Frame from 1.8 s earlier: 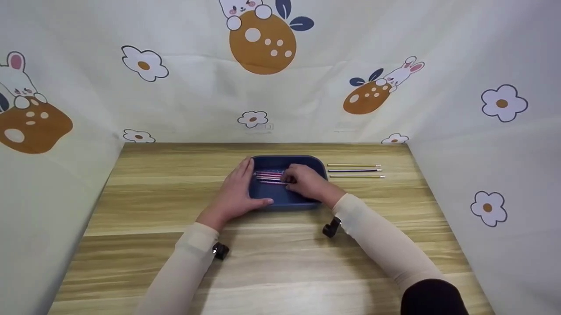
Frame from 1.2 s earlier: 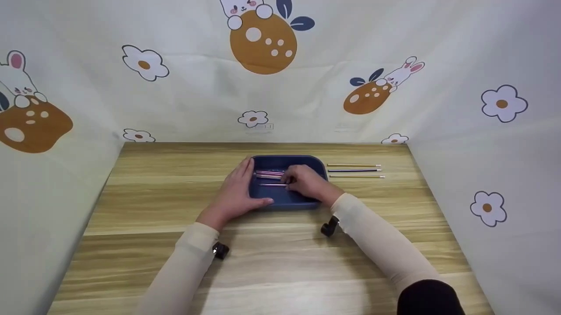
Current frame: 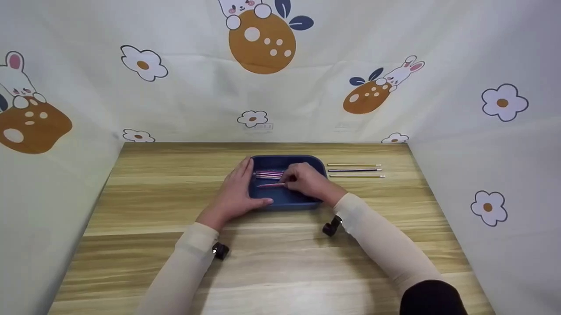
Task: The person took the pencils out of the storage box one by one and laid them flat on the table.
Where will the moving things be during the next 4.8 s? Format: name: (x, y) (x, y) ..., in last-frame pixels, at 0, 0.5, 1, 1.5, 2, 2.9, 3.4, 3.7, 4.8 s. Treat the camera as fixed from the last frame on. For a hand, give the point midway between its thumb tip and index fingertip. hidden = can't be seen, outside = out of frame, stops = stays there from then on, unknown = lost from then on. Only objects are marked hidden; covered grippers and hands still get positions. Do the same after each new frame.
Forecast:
red striped pencil: (286, 184) (287, 181) (296, 179) (311, 177) (330, 174) (353, 174) (358, 174) (359, 174) (358, 181)
right hand: (279, 187) (282, 184) (291, 182) (307, 180) (324, 178) (348, 177) (354, 178) (356, 178) (352, 183)

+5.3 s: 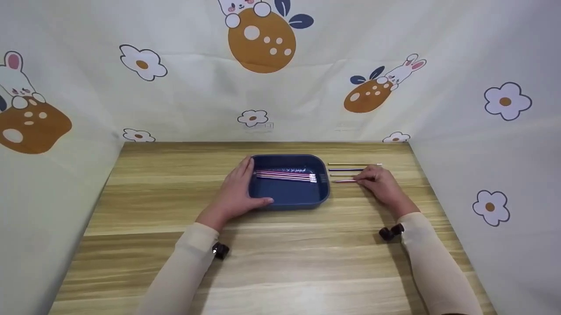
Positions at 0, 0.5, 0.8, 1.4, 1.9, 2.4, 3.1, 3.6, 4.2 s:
right hand: (352, 183) (352, 183) (352, 183) (349, 179) (321, 170) (289, 180) (283, 182) stops

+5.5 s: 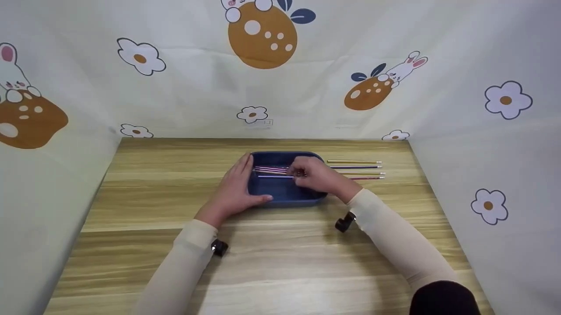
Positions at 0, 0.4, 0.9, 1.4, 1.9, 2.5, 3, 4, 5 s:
blue striped pencil: (288, 177) (293, 178) (304, 178) (321, 176) (335, 178) (350, 178) (358, 179) (361, 183) (360, 184)
right hand: (288, 180) (295, 182) (305, 181) (320, 180) (334, 180) (347, 181) (355, 181) (359, 186) (357, 186)

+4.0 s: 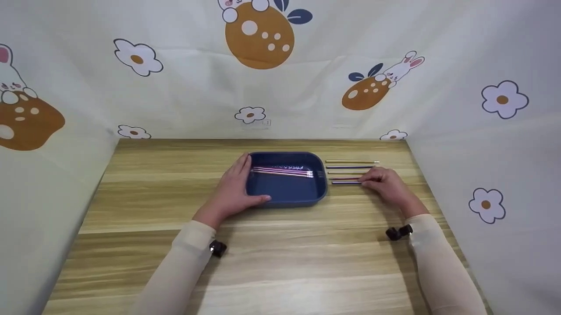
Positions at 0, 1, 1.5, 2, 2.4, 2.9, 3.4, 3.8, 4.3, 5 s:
right hand: (357, 186) (355, 186) (355, 185) (351, 180) (336, 174) (304, 173) (286, 176) (281, 177) stops

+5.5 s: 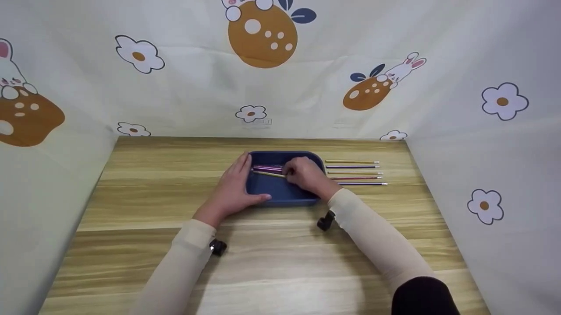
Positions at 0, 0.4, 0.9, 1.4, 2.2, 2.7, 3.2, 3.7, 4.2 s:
yellow striped pencil: (283, 176) (283, 175) (284, 176) (294, 179) (324, 182) (345, 186) (356, 186) (362, 187) (362, 189)
right hand: (283, 179) (282, 178) (286, 179) (299, 182) (326, 185) (344, 188) (355, 189) (362, 189) (360, 191)

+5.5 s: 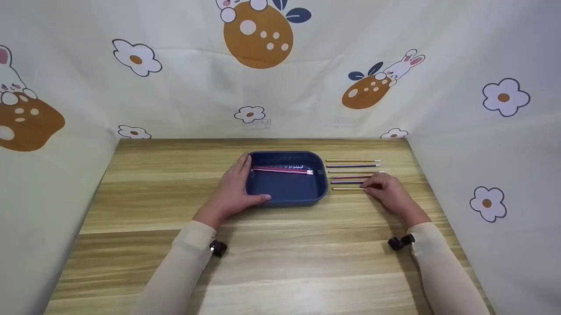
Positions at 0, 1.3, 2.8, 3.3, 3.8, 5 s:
right hand: (360, 191) (310, 170) (281, 177) (281, 178) (283, 179) (285, 179)

